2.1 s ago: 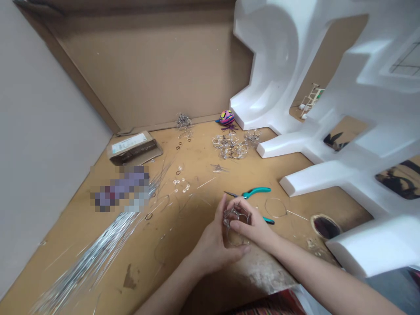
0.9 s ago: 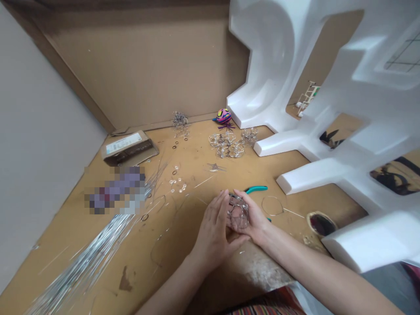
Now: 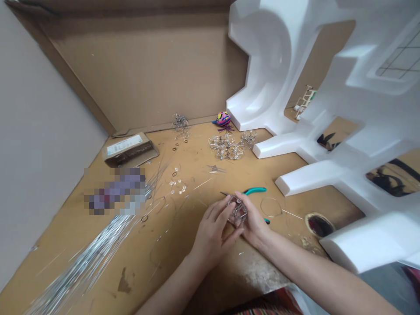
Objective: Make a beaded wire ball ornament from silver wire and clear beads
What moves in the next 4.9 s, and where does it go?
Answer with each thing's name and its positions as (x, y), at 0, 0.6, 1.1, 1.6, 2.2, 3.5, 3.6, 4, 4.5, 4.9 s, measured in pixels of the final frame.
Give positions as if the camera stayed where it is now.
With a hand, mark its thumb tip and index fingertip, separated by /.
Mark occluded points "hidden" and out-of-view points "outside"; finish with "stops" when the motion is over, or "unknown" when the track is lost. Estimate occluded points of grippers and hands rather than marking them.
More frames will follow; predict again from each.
beaded wire ball ornament: (238, 212) (235, 210) (224, 205) (220, 208) (224, 213) (228, 209) (228, 210) (229, 206) (230, 203) (234, 210)
left hand: (236, 226)/(237, 204) (226, 222)/(239, 214) (215, 210)/(218, 206) (208, 203)/(211, 202) (212, 207)/(218, 205) (220, 222)/(228, 206) (219, 221)/(228, 207) (229, 230)/(228, 213) (220, 221)/(224, 215) (219, 216)/(222, 209)

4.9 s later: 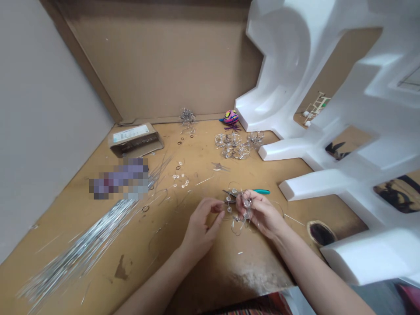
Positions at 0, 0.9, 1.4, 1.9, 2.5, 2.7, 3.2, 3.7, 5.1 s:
beaded wire ball ornament: (238, 209) (230, 221) (234, 199) (254, 170) (256, 175) stops
left hand: (222, 214)/(225, 207) (220, 215)/(223, 217) (213, 205)/(215, 204) (214, 206)/(215, 203) (217, 207)/(216, 204) (217, 206)/(214, 204) (221, 208)/(218, 207) (218, 206)/(218, 205) (199, 179)/(201, 179)
right hand: (245, 204)/(247, 204) (240, 219)/(236, 219) (248, 201)/(242, 200) (256, 173)/(252, 171) (253, 168)/(249, 165) (225, 195)/(225, 200) (227, 198)/(231, 204) (226, 200)/(233, 208) (225, 205)/(232, 213)

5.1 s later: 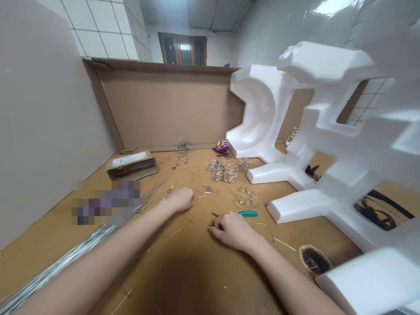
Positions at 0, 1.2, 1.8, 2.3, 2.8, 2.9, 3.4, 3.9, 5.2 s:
small bunch of silver wires: hidden hidden hidden hidden hidden hidden (134, 199) (129, 189) (179, 148)
left hand: (189, 202)/(191, 203) (209, 205)/(207, 201) (195, 193)/(191, 195) (143, 200)/(139, 201) (146, 210)/(144, 209) (143, 208)/(141, 207) (138, 200)/(133, 200) (135, 189)/(130, 192) (186, 131)/(187, 125)
right hand: (212, 227)/(220, 237) (212, 228)/(220, 238) (211, 228)/(221, 238) (211, 231)/(221, 241) (211, 231)/(221, 241) (211, 231)/(221, 240) (212, 231)/(217, 238) (213, 231)/(216, 237) (168, 198)/(172, 207)

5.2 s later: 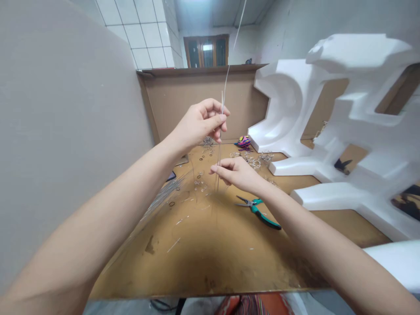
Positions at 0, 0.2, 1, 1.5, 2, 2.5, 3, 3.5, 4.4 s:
small bunch of silver wires: (221, 131) (221, 141) (221, 179) (213, 169) (194, 180) (188, 187) (201, 200) (198, 197) (200, 196)
left hand: (228, 118)/(229, 114) (226, 122)/(226, 107) (225, 186)/(224, 192) (222, 189)/(221, 191) (199, 181)/(204, 182) (176, 172)/(180, 174) (180, 175)/(181, 175) (178, 174)/(178, 180) (177, 174)/(177, 175)
right hand: (211, 168)/(212, 177) (216, 170)/(218, 180) (222, 208)/(231, 215) (220, 214)/(227, 226) (221, 218)/(217, 220) (222, 224)/(218, 228) (223, 229)/(218, 234) (224, 229)/(219, 234) (224, 223)/(220, 227)

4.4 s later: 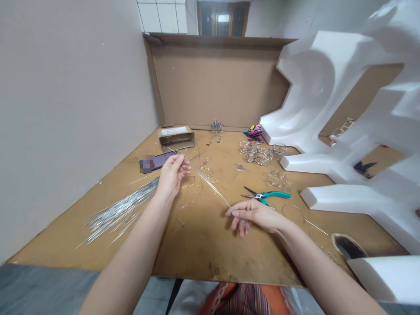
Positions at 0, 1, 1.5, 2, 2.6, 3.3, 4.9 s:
small bunch of silver wires: (209, 183) (217, 193) (235, 195) (233, 189) (211, 180) (245, 156) (213, 165)
left hand: (185, 157)/(184, 158) (176, 155)/(178, 156) (136, 158)/(138, 156) (186, 161)/(189, 162) (186, 158)/(188, 160) (241, 183)/(244, 184) (225, 178)/(222, 181)
right hand: (233, 213)/(226, 217) (235, 215)/(229, 220) (245, 207)/(240, 211) (242, 201)/(236, 205) (237, 208)/(230, 212) (237, 199)/(232, 198) (237, 165)/(239, 162)

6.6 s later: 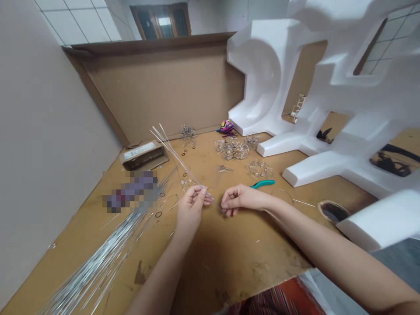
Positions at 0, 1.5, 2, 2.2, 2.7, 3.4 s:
small bunch of silver wires: (186, 169) (208, 168) (213, 166) (209, 167) (211, 170) (215, 173)
teal-handled pliers: (254, 187) (254, 187) (254, 187) (254, 187) (249, 196) (252, 191)
left hand: (208, 189)/(207, 191) (218, 199)/(218, 203) (218, 196)/(217, 199) (215, 194)/(214, 197) (218, 195)/(217, 197) (222, 197)/(219, 199)
right hand: (222, 207)/(224, 207) (217, 209)/(221, 215) (215, 212)/(216, 216) (225, 204)/(224, 205) (266, 210)/(252, 187) (271, 189)/(256, 200)

